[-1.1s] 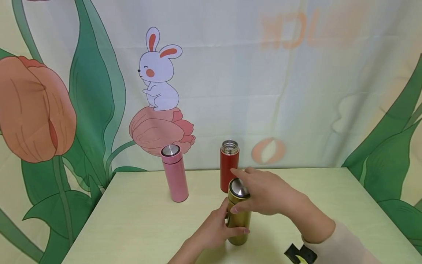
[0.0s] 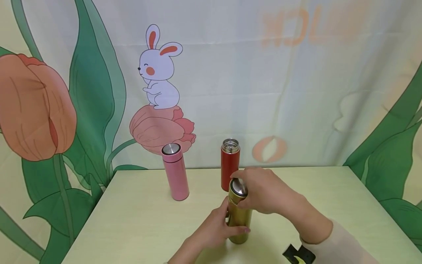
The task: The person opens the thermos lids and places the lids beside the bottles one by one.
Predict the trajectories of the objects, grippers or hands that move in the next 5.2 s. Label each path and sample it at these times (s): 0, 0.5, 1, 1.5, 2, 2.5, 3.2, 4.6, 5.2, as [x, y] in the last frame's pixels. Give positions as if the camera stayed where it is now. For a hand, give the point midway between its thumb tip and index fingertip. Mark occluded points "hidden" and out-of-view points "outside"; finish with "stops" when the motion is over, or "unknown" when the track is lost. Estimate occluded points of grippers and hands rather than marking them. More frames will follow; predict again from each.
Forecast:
gold thermos lid: [239, 190] [239, 189] [243, 183] [249, 183] [257, 184] [263, 191] [265, 202] [270, 210] [269, 213]
right hand: [229, 185] [229, 183] [231, 179] [233, 178] [241, 180] [248, 186] [250, 195] [253, 203] [254, 207]

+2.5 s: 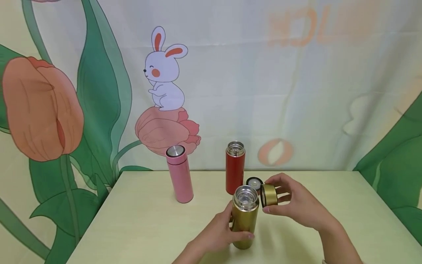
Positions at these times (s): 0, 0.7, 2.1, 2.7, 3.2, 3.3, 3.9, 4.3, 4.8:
gold thermos bottle: [245, 221] [245, 220] [245, 220] [245, 221] [244, 220] [245, 220] [235, 205] [235, 199] [237, 193]
gold thermos lid: [269, 195] [270, 207] [276, 216] [275, 219] [273, 218] [273, 217] [268, 213] [264, 208] [260, 205]
left hand: [241, 206] [241, 208] [240, 208] [240, 210] [240, 213] [240, 213] [232, 201] [231, 194] [233, 189]
right hand: [253, 190] [255, 199] [259, 207] [259, 211] [258, 210] [258, 210] [253, 205] [250, 201] [246, 197]

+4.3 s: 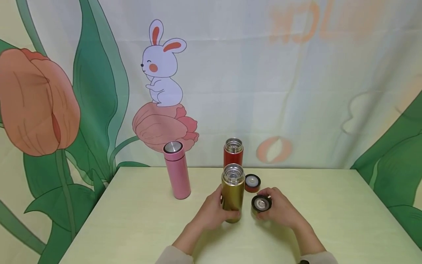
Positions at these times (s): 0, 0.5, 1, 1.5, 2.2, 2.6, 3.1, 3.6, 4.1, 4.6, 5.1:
gold thermos bottle: [233, 196] [234, 190] stops
left hand: [229, 191] [230, 187] [231, 183] [230, 185] [229, 186] [221, 186] [208, 192] [194, 195] [178, 189] [167, 180] [172, 171]
right hand: [248, 198] [244, 194] [244, 193] [243, 192] [244, 194] [246, 194] [249, 195] [232, 206] [205, 199] [193, 189] [189, 184]

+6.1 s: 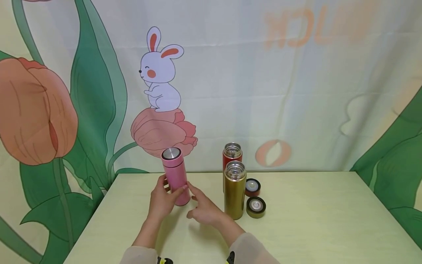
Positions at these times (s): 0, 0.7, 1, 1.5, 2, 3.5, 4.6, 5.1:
pink thermos bottle: [177, 183] [178, 190] [182, 196] [188, 204] [200, 214] [237, 231] stops
pink thermos lid with steel top: [171, 156] [172, 161] [177, 166] [182, 176] [197, 184] [239, 202] stops
left hand: [176, 174] [177, 179] [182, 184] [188, 191] [200, 199] [234, 215] [237, 218] [237, 222]
right hand: [184, 189] [186, 192] [188, 194] [192, 198] [199, 206] [225, 222] [226, 225] [227, 227]

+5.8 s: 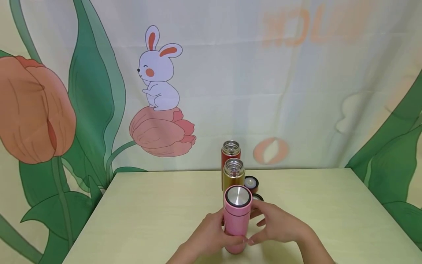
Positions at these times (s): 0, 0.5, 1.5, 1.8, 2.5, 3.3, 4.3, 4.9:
right hand: [235, 213] [231, 196] [225, 199] [225, 199] [226, 198] [227, 195] [228, 198] [223, 197]

